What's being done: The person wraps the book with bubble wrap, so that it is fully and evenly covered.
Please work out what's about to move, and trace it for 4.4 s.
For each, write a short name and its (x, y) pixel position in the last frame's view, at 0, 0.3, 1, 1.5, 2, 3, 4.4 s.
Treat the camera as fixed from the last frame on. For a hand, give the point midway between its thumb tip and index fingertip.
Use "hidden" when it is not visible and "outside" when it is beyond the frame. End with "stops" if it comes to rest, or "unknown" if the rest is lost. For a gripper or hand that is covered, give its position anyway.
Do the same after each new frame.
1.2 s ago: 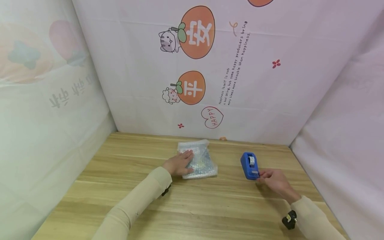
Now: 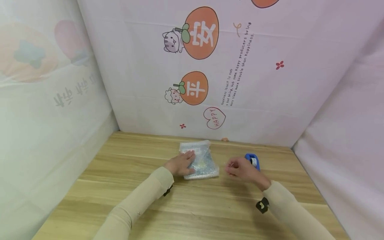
strip of clear tape: (227, 169) (214, 163) (200, 161) (198, 160) (197, 161) (197, 162) hidden
right hand: (230, 170) (218, 165) (204, 160) (203, 161) (202, 161) (205, 162) (209, 172)

